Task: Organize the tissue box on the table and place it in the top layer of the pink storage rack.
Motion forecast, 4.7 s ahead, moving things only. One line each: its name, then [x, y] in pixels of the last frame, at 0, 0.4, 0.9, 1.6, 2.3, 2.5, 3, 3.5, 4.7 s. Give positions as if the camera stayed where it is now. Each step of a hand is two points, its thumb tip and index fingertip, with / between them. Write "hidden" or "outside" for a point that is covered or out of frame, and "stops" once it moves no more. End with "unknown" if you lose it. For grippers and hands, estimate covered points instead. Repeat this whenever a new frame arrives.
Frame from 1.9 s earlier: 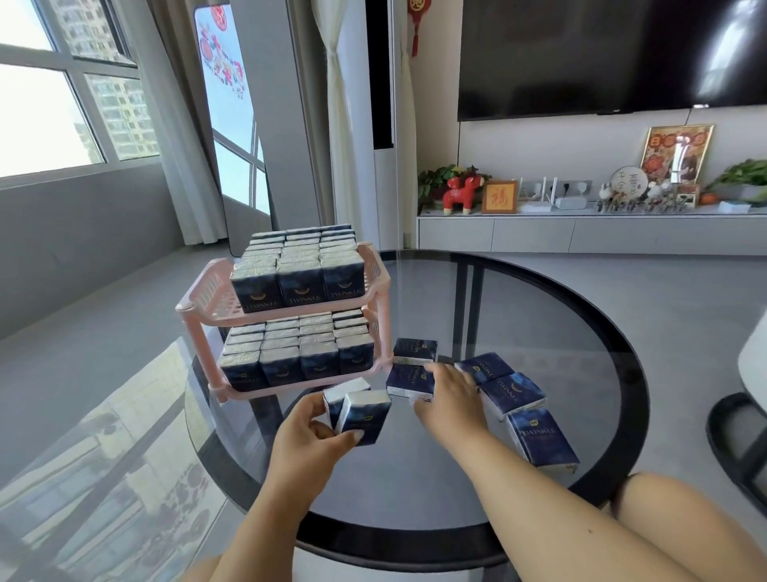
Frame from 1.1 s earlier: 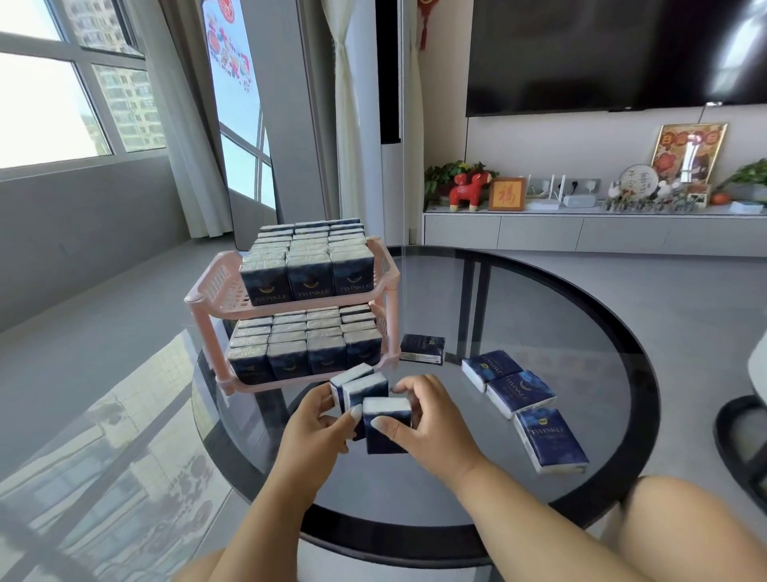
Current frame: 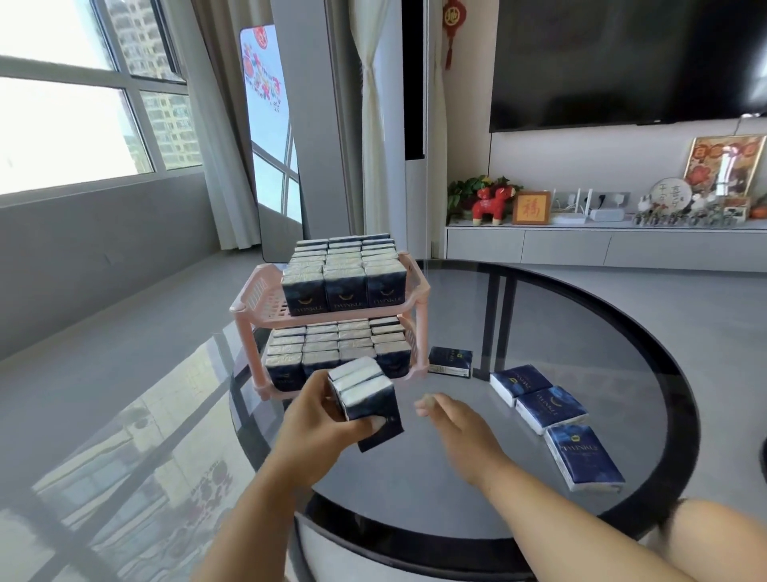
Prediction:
pair of navy tissue packs: [356, 378] [223, 255] [256, 234] [279, 252] stops
navy tissue pack: [374, 415] [245, 289] [267, 263] [284, 278] [272, 276] stops
navy tissue pack: [520, 383] [520, 383] [520, 383] [520, 383] [520, 383] [520, 383] [520, 383] [494, 395] [408, 411]
navy tissue pack: [551, 408] [551, 408] [551, 408] [551, 408] [551, 408] [551, 408] [551, 408] hidden [483, 389]
left hand: [384, 432]/[356, 383] [244, 307]/[229, 267] [263, 278]/[256, 241] [284, 286]/[281, 244] [247, 220]/[250, 227] [268, 240]/[269, 245] [410, 375]/[410, 379] [416, 415]/[424, 419] [409, 410]/[392, 381]
right hand: [424, 394]/[421, 416] [398, 383]/[416, 414] [384, 393]/[393, 399] [382, 396]/[390, 393] [386, 395]/[391, 396] [388, 395]/[395, 400] [452, 391]/[463, 385] [483, 407]/[511, 375] [482, 363]/[470, 374]

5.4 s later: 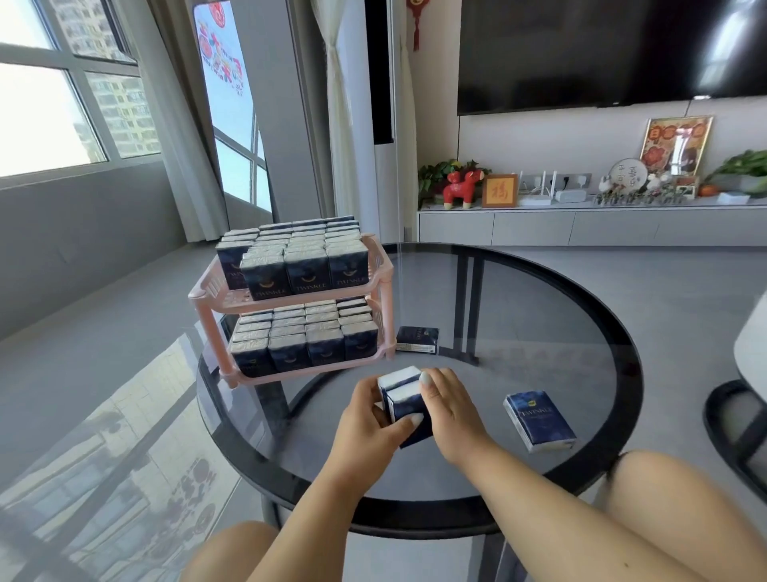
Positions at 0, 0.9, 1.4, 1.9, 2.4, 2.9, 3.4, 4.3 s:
navy tissue pack: [399, 383] [344, 384] [181, 253] [204, 226] [229, 248] stops
navy tissue pack: [410, 413] [356, 413] [201, 285] [209, 253] [229, 273] stops
left hand: [418, 417]/[400, 382] [361, 420]/[342, 386] [197, 302]/[176, 257] [206, 264]/[198, 226] [222, 278]/[224, 240] [228, 277]/[221, 240] [210, 229]/[192, 206] [362, 381]/[359, 374]
right hand: [428, 375]/[413, 387] [387, 399]/[384, 395] [367, 413]/[376, 382] [375, 406]/[374, 377] [372, 405]/[374, 376] [369, 405]/[373, 375] [371, 404]/[374, 378] [386, 381]/[392, 399]

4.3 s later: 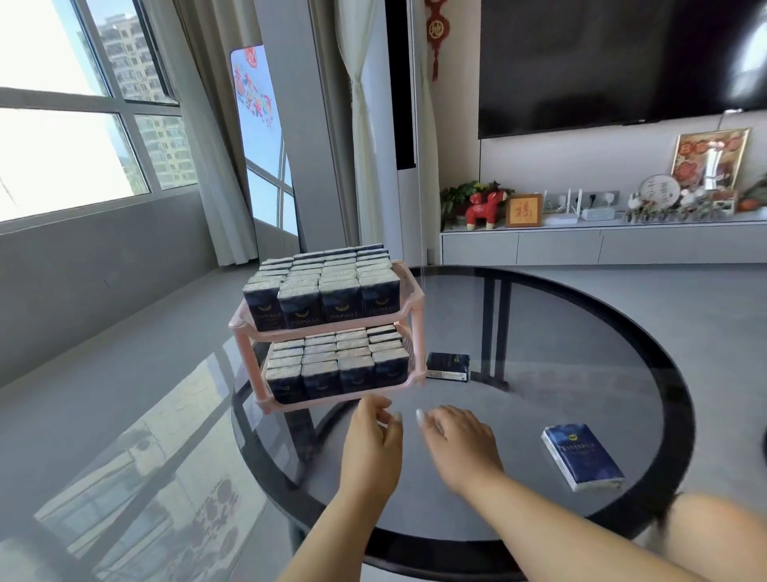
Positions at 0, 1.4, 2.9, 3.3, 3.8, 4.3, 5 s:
navy tissue pack: [448, 366] [450, 422] [393, 411] [269, 336] [246, 271] [257, 271] [270, 278]
navy tissue pack: [582, 456] [565, 441] [406, 444] [281, 362] [253, 301] [261, 301] [272, 306]
left hand: [395, 411]/[392, 403] [446, 424]/[442, 421] [408, 451]/[392, 412] [279, 384]/[265, 343] [244, 312]/[241, 271] [255, 305]/[255, 268] [271, 321]/[268, 270]
right hand: [419, 410]/[425, 429] [541, 434]/[582, 415] [437, 411]/[418, 420] [429, 418]/[429, 441] [429, 422]/[432, 445] [425, 423]/[431, 447] [423, 424]/[430, 450]

